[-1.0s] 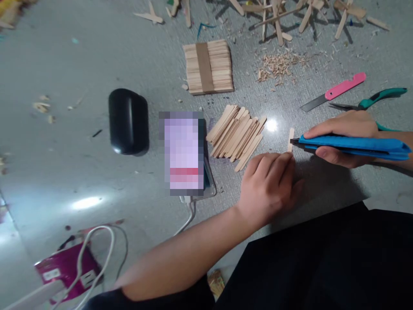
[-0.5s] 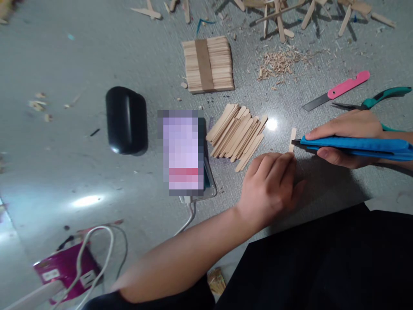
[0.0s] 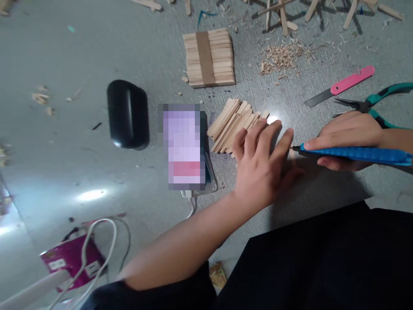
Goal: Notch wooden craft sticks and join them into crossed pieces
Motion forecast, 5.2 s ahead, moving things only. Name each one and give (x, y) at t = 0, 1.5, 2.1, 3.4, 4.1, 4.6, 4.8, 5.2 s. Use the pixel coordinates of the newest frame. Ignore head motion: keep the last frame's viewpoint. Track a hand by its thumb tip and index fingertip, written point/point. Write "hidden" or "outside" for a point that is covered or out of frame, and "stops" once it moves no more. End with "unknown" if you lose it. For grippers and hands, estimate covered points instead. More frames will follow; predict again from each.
blue utility knife: (354, 153) (357, 145) (360, 150) hidden (362, 155) (365, 159) (368, 156) (368, 153)
left hand: (300, 166)/(293, 133) (295, 168)/(293, 134) (297, 168)/(292, 135) (293, 165)/(292, 135) (298, 169)/(292, 133) (304, 167)/(287, 139) (305, 176)/(296, 156) (304, 191)/(309, 154)

